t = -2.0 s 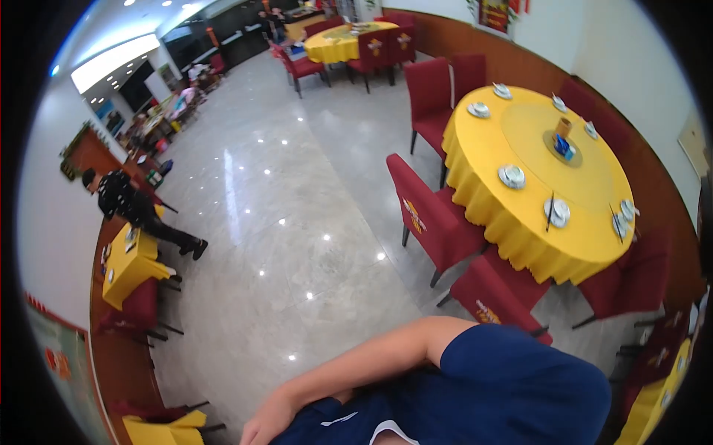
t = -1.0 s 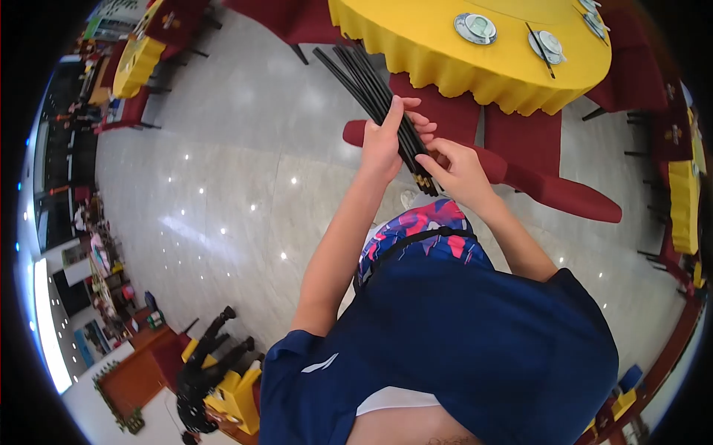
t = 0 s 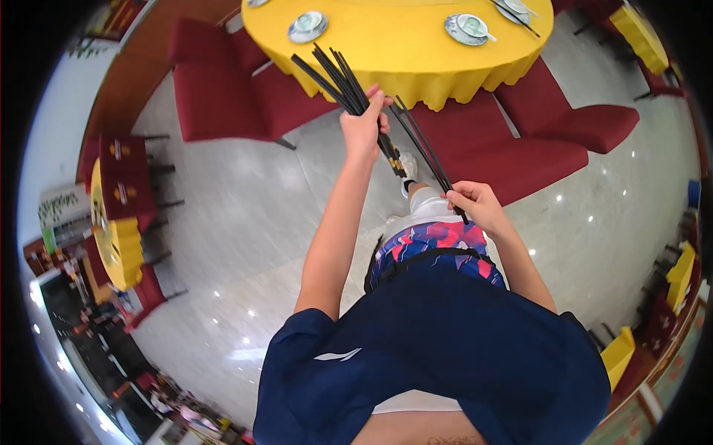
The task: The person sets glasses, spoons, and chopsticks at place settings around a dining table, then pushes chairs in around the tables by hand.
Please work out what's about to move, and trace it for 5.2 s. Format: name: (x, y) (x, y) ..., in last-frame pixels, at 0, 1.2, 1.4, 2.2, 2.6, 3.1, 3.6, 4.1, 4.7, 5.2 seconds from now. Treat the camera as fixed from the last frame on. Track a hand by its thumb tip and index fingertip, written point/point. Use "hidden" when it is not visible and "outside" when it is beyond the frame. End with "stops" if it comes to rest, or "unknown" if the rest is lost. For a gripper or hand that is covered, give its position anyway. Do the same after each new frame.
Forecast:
bundle of black chopsticks: (354, 106) (409, 8) (401, 3) (409, 11) (402, 9) (346, 31) (348, 20) (272, 52) (276, 20) (275, 13)
pair of black chopsticks: (429, 158) (422, 63) (416, 59) (447, 36) (456, 39) (464, 37) stops
pair of black chopsticks: hidden hidden hidden hidden hidden hidden hidden (291, 52) (300, 41) (294, 26)
left hand: (381, 93)/(380, 88) (429, 14)/(430, 19) (423, 8)/(423, 13) (425, 10)/(426, 15) (417, 8)/(417, 13) (358, 29)/(361, 36) (361, 19)/(367, 30) (278, 48)/(293, 51) (291, 17)/(298, 19) (292, 13)/(293, 16)
right hand: (450, 193)/(447, 200) (425, 78)/(418, 84) (415, 78)/(408, 82) (477, 65)/(474, 66) (485, 64)/(482, 65) (490, 62)/(492, 68) (385, 20)/(383, 25) (284, 26)/(285, 35) (292, 40)/(289, 51) (297, 42)/(294, 51)

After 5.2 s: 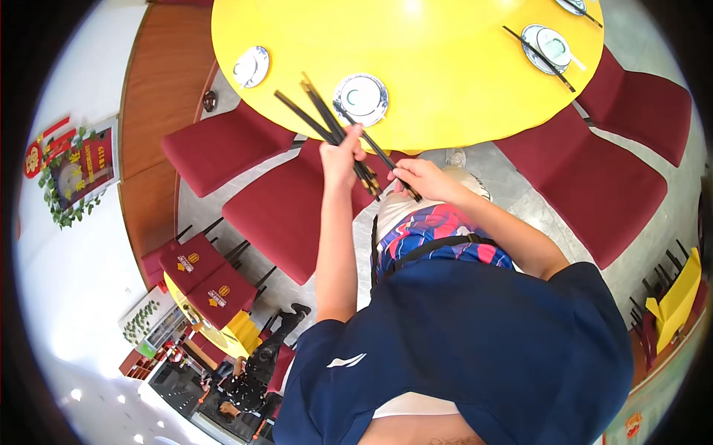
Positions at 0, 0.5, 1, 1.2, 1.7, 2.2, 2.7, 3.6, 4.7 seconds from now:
bundle of black chopsticks: (332, 133) (308, 87) (333, 81) (327, 82) (319, 177) (361, 272) (269, 294) (175, 251) (157, 175)
pair of black chopsticks: (378, 151) (336, 101) (346, 102) (349, 98) (351, 91) stops
pair of black chopsticks: hidden hidden hidden hidden hidden hidden hidden (171, 254) (147, 184)
left hand: (358, 128)/(359, 127) (326, 80)/(325, 82) (345, 80)/(339, 82) (341, 81)/(339, 82) (325, 172)/(335, 178) (368, 279)/(377, 275) (269, 302)/(279, 294) (175, 249)/(179, 243) (157, 174)/(160, 179)
right hand: (396, 172)/(394, 181) (348, 147)/(347, 157) (348, 141)/(345, 150) (350, 137)/(347, 145) (348, 199)/(350, 206) (366, 296)/(366, 292) (287, 313)/(289, 310) (191, 260)/(194, 260) (155, 193)/(157, 196)

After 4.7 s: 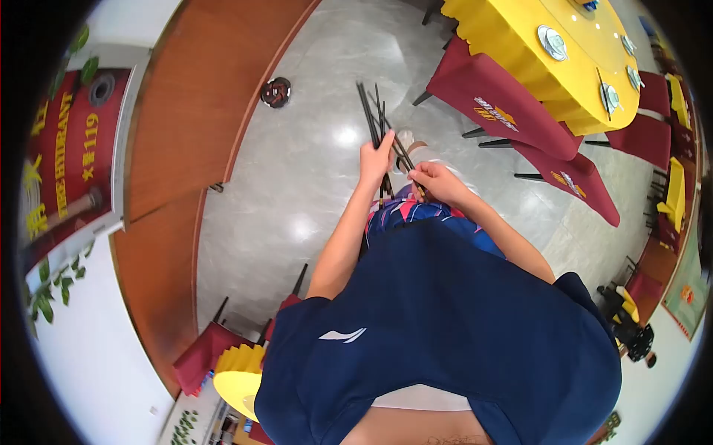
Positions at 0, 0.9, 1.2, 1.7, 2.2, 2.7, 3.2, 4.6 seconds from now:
bundle of black chopsticks: (378, 139) outside outside outside outside outside outside outside
pair of black chopsticks: (398, 145) outside outside outside (547, 12) (556, 20) (568, 13) (568, 13)
left hand: (391, 132)/(396, 146) outside outside outside (534, 1)/(533, 5) outside outside outside
right hand: (412, 174)/(411, 182) (407, 9)/(405, 15) outside (482, 6)/(476, 8) (548, 40)/(544, 40) (557, 48)/(553, 47) (540, 15)/(534, 19) outside

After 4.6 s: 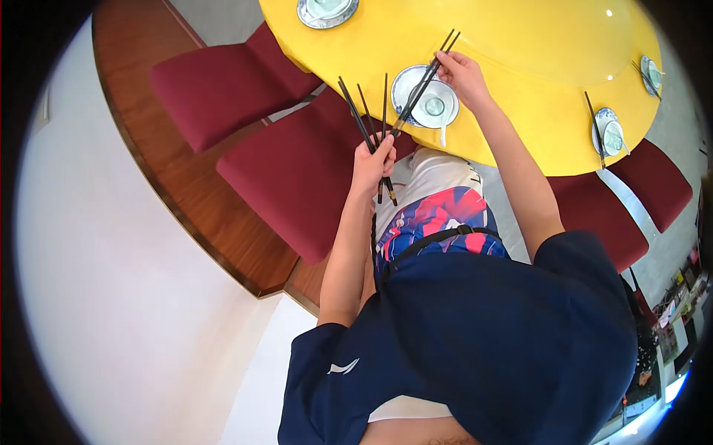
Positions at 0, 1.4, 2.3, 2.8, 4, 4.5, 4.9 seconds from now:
bundle of black chopsticks: (373, 137) (380, 111) (298, 161) (298, 145) (324, 104) (333, 62) (295, 47)
pair of black chopsticks: (424, 85) (452, 74) stops
red upholstered chair: (299, 178) (299, 178) (299, 178) (343, 142) (348, 104) (352, 109) (368, 112)
left hand: (391, 137)/(394, 138) (395, 120)/(394, 122) (307, 168)/(306, 186) (306, 155)/(301, 180) (320, 123)/(323, 137) (325, 82)/(333, 81) (308, 50)/(315, 55)
right hand: (440, 54)/(436, 59) (480, 52)/(480, 59) (346, 232)/(357, 193) (340, 224)/(343, 179) (340, 148)/(348, 105) (340, 147)/(349, 104) (355, 146)/(372, 114)

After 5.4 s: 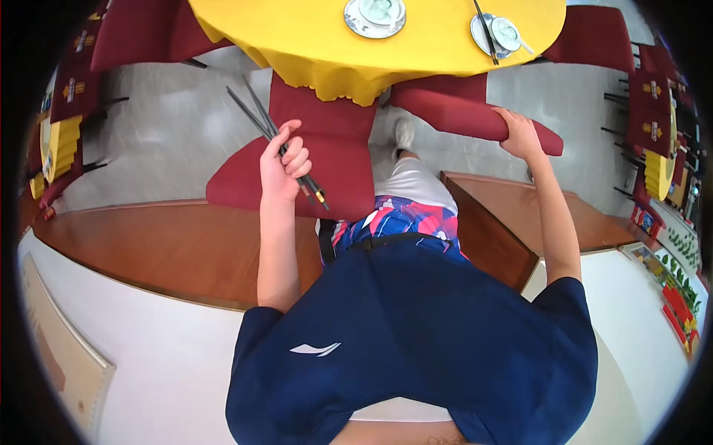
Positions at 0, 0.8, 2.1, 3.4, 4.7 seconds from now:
bundle of black chopsticks: (278, 142) (246, 187) (262, 169) (170, 128) (167, 86)
pair of black chopsticks: hidden hidden hidden (197, 117) (175, 124)
red upholstered chair: (462, 113) (465, 130) (451, 168) (451, 158) (451, 158)
left hand: (283, 131)/(296, 122) (255, 174)/(264, 174) (268, 162)/(285, 166) (172, 119)/(190, 106) (177, 84)/(187, 88)
right hand: (506, 135)/(495, 109) (493, 158)/(488, 140) (471, 212)/(474, 184) (219, 163)/(219, 166) (184, 171)/(186, 173)

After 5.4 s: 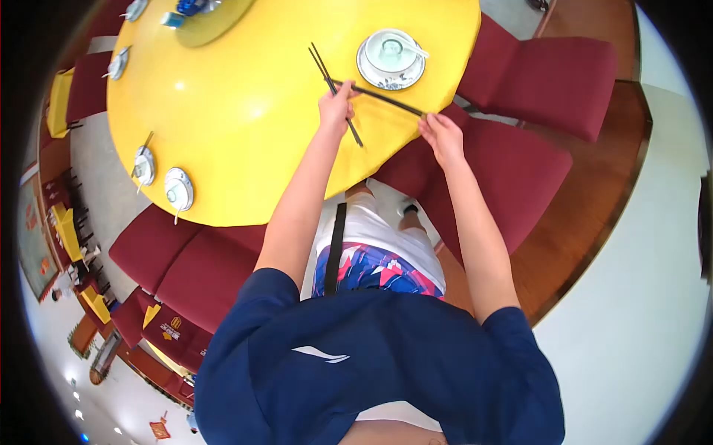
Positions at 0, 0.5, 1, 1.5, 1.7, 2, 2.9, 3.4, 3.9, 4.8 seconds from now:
bundle of black chopsticks: (335, 96) (336, 69) (320, 145) (397, 306) (369, 330) (311, 352) (188, 329) (192, 325) (153, 319) (146, 235)
pair of black chopsticks: (380, 98) (377, 72) stops
left hand: (348, 80)/(353, 84) (354, 58)/(351, 66) (322, 134)/(337, 142) (403, 304)/(404, 310) (378, 331)/(379, 338) (307, 356)/(318, 354) (196, 339)/(202, 341) (196, 332)/(204, 333) (150, 315)/(155, 314) (144, 225)/(149, 225)
right hand: (430, 115)/(427, 114) (429, 88)/(426, 88) (415, 196)/(411, 192) (415, 276)/(405, 269) (377, 311)/(371, 305) (308, 338)/(306, 333) (216, 347)/(219, 345) (210, 344)/(212, 343) (169, 336)/(171, 335) (161, 263)/(161, 263)

